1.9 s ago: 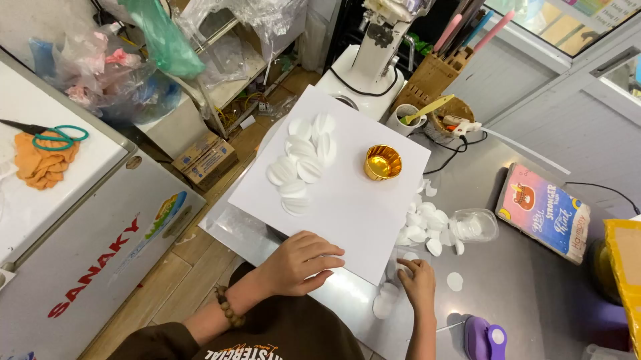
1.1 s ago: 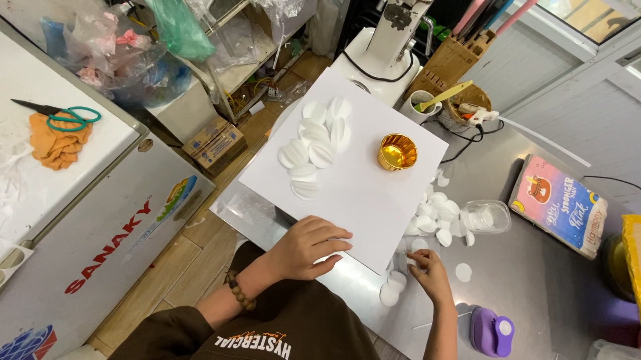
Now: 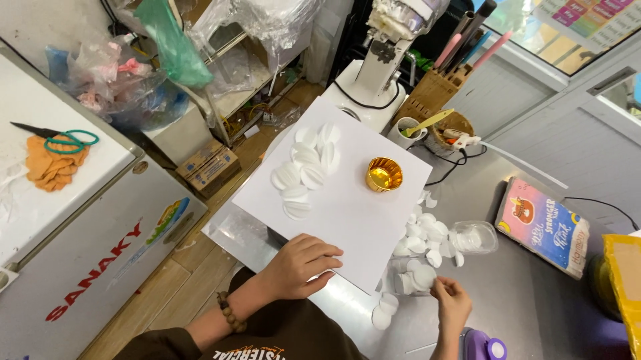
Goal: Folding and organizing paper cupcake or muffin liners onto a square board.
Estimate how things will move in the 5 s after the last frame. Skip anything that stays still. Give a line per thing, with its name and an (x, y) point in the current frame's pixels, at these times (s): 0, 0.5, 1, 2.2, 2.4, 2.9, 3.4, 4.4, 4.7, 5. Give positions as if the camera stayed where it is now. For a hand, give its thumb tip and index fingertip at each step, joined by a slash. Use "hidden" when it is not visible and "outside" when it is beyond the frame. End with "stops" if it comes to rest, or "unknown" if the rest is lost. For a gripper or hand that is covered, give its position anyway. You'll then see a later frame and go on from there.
white round paper liner: (425, 277) (401, 277) (376, 281) (361, 265) (373, 279) (378, 282) (356, 270) (376, 271) (375, 272) (365, 271)
left hand: (330, 274)/(334, 266) (381, 316)/(396, 255) (368, 299)/(382, 270) (355, 290)/(348, 263) (366, 302)/(359, 287) (367, 313)/(360, 291) (350, 294)/(345, 277) (361, 271)/(359, 269) (363, 271)/(358, 267) (370, 290)/(374, 261)
right hand: (436, 281)/(436, 279) (417, 278)/(411, 269) (402, 273)/(383, 263) (386, 268)/(381, 268) (381, 286)/(373, 277) (387, 295)/(375, 274) (375, 281)/(369, 270) (374, 282)/(378, 268) (376, 280)/(380, 273) (370, 279)/(373, 273)

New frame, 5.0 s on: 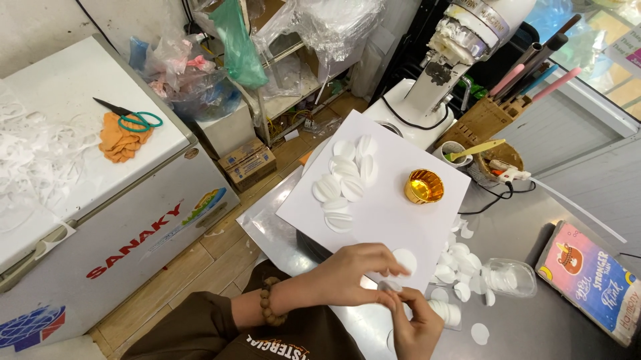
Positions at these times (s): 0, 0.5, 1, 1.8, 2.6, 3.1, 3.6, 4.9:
white round paper liner: (390, 287) (384, 287) (392, 290) (390, 292) (382, 286) (389, 291) (396, 294) (364, 211)
white round paper liner: (404, 261) (404, 261) (404, 261) (404, 261) (404, 261) (404, 261) (404, 261) (392, 274)
left hand: (395, 306)/(402, 277) (389, 295)/(378, 283) (386, 289)/(377, 282) (384, 286)/(380, 282) (384, 279)/(381, 284) (384, 280)/(384, 282) (383, 281)/(387, 281) (377, 283)/(374, 263)
right hand: (392, 297)/(396, 291) (393, 291)/(396, 290) (404, 294)/(404, 290) (388, 287)/(393, 285) (379, 288)/(386, 284) (387, 291)/(394, 284) (403, 297)/(407, 291) (372, 286)/(405, 256)

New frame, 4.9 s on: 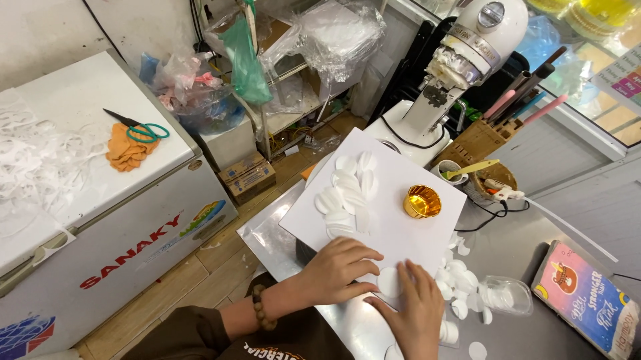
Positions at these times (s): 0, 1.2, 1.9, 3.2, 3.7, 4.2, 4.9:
white round paper liner: (391, 282) (389, 298) (396, 289) (389, 297) (393, 291) (392, 290) (386, 290)
left hand: (375, 293)/(373, 273) (382, 316)/(384, 294) (389, 283)/(384, 276) (383, 300)/(383, 293) (387, 294)/(387, 288) (388, 287)/(387, 280) (393, 304)/(388, 286)
right hand: (370, 297)/(402, 267) (393, 309)/(386, 297) (396, 295)/(399, 289) (389, 304)/(390, 295) (392, 299)/(394, 292) (389, 296)/(392, 291) (392, 301)/(395, 298)

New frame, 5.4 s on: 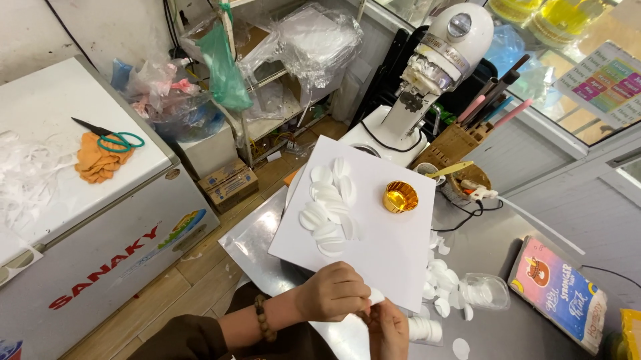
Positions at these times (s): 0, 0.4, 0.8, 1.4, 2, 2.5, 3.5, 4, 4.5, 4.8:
white round paper liner: (375, 296) (369, 312) (367, 313) (368, 315) (371, 314) (369, 303) (374, 301) (359, 304) (302, 238) (308, 242)
left hand: (372, 307)/(360, 304) (361, 332)/(370, 302) (362, 335)/(367, 298) (367, 337)/(373, 298) (363, 332)/(369, 294) (360, 318)/(366, 300) (360, 294)/(359, 291) (346, 309)/(364, 292) (302, 258)/(296, 226) (310, 259)/(302, 227)
right hand: (388, 309)/(365, 306) (380, 308)/(369, 315) (374, 312)/(362, 310) (381, 313)/(359, 309) (375, 314)/(386, 313) (375, 315)/(377, 303) (372, 307)/(377, 302) (361, 309)/(364, 304) (458, 333)/(461, 334) (425, 332)/(430, 332)

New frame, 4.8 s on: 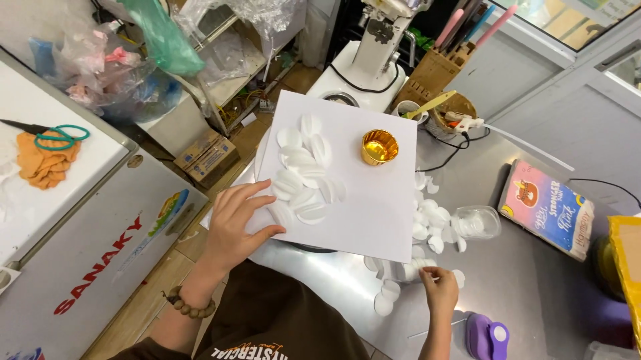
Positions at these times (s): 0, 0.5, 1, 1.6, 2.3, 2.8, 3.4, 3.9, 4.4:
white round paper liner: hidden hidden hidden hidden hidden (436, 257) (371, 288) (374, 288) (375, 284)
left hand: (286, 232)/(272, 200) (293, 254)/(291, 234) (322, 281)/(322, 266) (327, 284)/(328, 268) (328, 283)/(331, 269) (341, 302)/(339, 282) (363, 316)/(371, 285) (363, 322)/(357, 294) (366, 310)/(362, 290)
right hand: (421, 271)/(426, 270) (404, 270)/(407, 261) (408, 260)/(411, 256) (410, 249)/(412, 248) (414, 248)/(415, 248) (448, 264)/(443, 262) (389, 287)/(373, 260) (377, 299)/(377, 276) (389, 293)/(381, 277)

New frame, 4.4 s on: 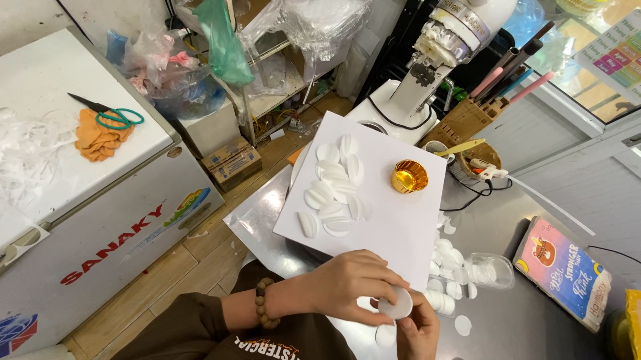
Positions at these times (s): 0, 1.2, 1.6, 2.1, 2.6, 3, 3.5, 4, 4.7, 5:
white square board: (363, 200) (363, 200) (363, 200) (363, 200) (363, 200) (363, 200) (369, 207) (372, 213) stops
white round paper liner: (396, 303) (385, 288) (375, 291) (384, 287) (382, 288) (375, 296) (306, 226) (310, 219) (323, 222) (319, 225)
left hand: (389, 324)/(387, 303) (384, 288)/(372, 288) (367, 283)/(357, 282) (380, 292)/(373, 283) (374, 297)/(355, 283) (348, 324)/(376, 290) (316, 247)/(287, 232) (317, 242)/(297, 227) (332, 248)/(307, 235) (326, 242)/(308, 227)
right hand: (405, 317)/(398, 301) (384, 296)/(388, 291) (374, 295)/(383, 287) (386, 290)/(390, 282) (392, 293)/(394, 288) (372, 295)/(394, 268) (394, 291)/(400, 277) (394, 288)/(399, 281) (385, 289)/(390, 283) (385, 291)/(389, 286)

